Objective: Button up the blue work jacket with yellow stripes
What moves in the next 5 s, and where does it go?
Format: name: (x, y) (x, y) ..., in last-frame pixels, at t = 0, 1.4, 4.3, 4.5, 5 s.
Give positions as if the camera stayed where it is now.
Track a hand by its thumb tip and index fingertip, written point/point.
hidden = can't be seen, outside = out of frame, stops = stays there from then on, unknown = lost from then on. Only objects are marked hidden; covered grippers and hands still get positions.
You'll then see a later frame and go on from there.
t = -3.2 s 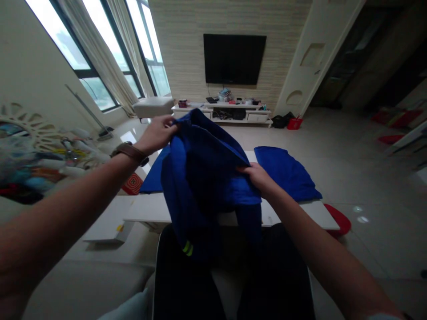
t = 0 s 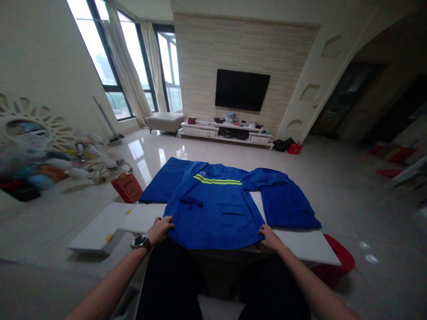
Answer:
left hand: (166, 230)/(175, 228) (221, 210)/(221, 213) (215, 211)/(214, 216) (220, 214)/(215, 216) (225, 222)/(220, 224)
right hand: (264, 240)/(258, 235) (221, 212)/(219, 213) (227, 216)/(234, 220) (222, 222)/(230, 226) (221, 216)/(223, 213)

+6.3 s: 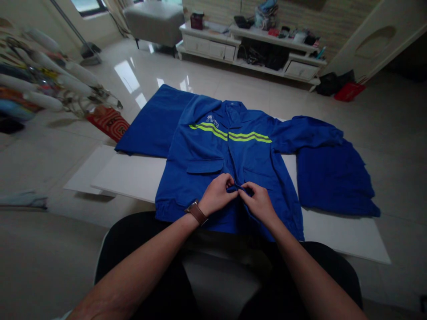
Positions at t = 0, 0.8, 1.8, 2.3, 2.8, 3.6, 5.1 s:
blue work jacket with yellow stripes: (231, 165) (230, 165) (233, 176) (234, 190) (236, 184) (236, 181) (236, 180)
left hand: (237, 191)/(234, 186) (224, 187)/(229, 185) (215, 216)/(220, 215) (230, 211)/(225, 215) (237, 200)/(237, 203) (240, 197)/(238, 186) (236, 195)/(240, 195)
right hand: (241, 190)/(239, 192) (256, 184)/(255, 187) (239, 208)/(238, 214) (241, 220)/(246, 222) (236, 205)/(238, 202) (245, 195)/(242, 198) (240, 193)/(239, 194)

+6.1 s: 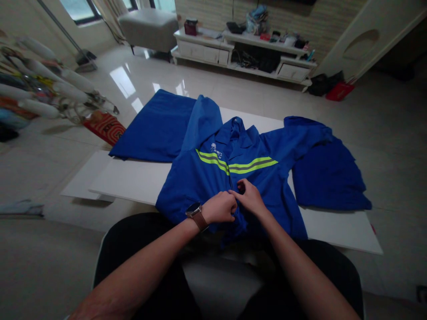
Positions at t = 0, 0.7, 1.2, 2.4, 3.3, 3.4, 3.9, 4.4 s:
blue work jacket with yellow stripes: (231, 185) (237, 183) (237, 183) (237, 185) (235, 193) stops
left hand: (231, 216)/(230, 216) (236, 201)/(233, 189) (234, 191)/(237, 190) (233, 199)/(238, 199) (222, 221)/(225, 219) (220, 222)/(222, 221) (235, 196)/(234, 189) (235, 193)/(239, 189)
right hand: (232, 190)/(235, 185) (246, 189)/(244, 187) (237, 196)/(241, 191) (245, 186)/(242, 187) (242, 192)/(237, 182) (244, 190)/(238, 180) (249, 187)/(243, 191) (237, 190)/(243, 190)

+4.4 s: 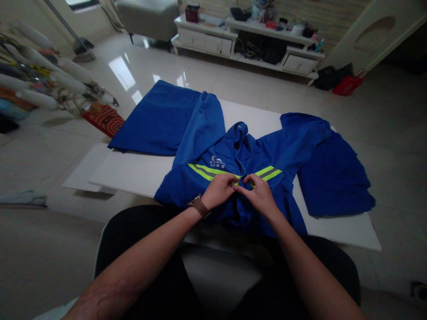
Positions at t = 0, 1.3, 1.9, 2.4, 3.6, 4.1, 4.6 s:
blue work jacket with yellow stripes: (238, 187) (237, 185) (239, 188) (244, 191) (228, 181) (232, 198) (245, 146)
left hand: (235, 187)/(239, 183) (234, 181)/(239, 178) (234, 184)/(240, 182) (228, 182)/(218, 176) (134, 111)/(133, 113) (175, 163)/(182, 156) outside
right hand: (237, 185)/(244, 185) (243, 181)/(240, 184) (250, 171)/(250, 174) (277, 178)/(280, 173) (308, 140)/(309, 140) (310, 190)/(300, 181) (421, 13)/outside

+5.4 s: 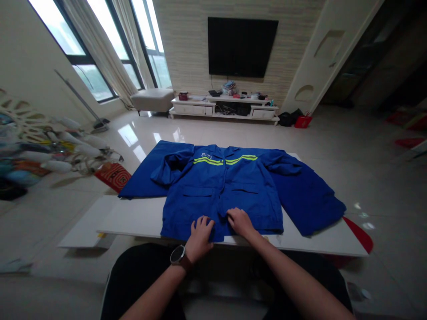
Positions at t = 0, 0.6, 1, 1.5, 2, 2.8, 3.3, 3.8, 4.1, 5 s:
left hand: (211, 244)/(217, 227) (220, 213)/(220, 216) (231, 233)/(230, 239) (222, 239)/(229, 251) (221, 220)/(220, 224) (228, 222)/(227, 224) (226, 220)/(227, 218) (226, 218)/(226, 220) stops
right hand: (229, 217)/(227, 217) (235, 199)/(233, 198) (232, 208)/(233, 211) (232, 212)/(233, 216) (231, 211)/(233, 214) (227, 218)/(227, 220) (225, 218)/(228, 217) (228, 217)/(225, 219) (229, 215)/(227, 216) (229, 212)/(229, 215)

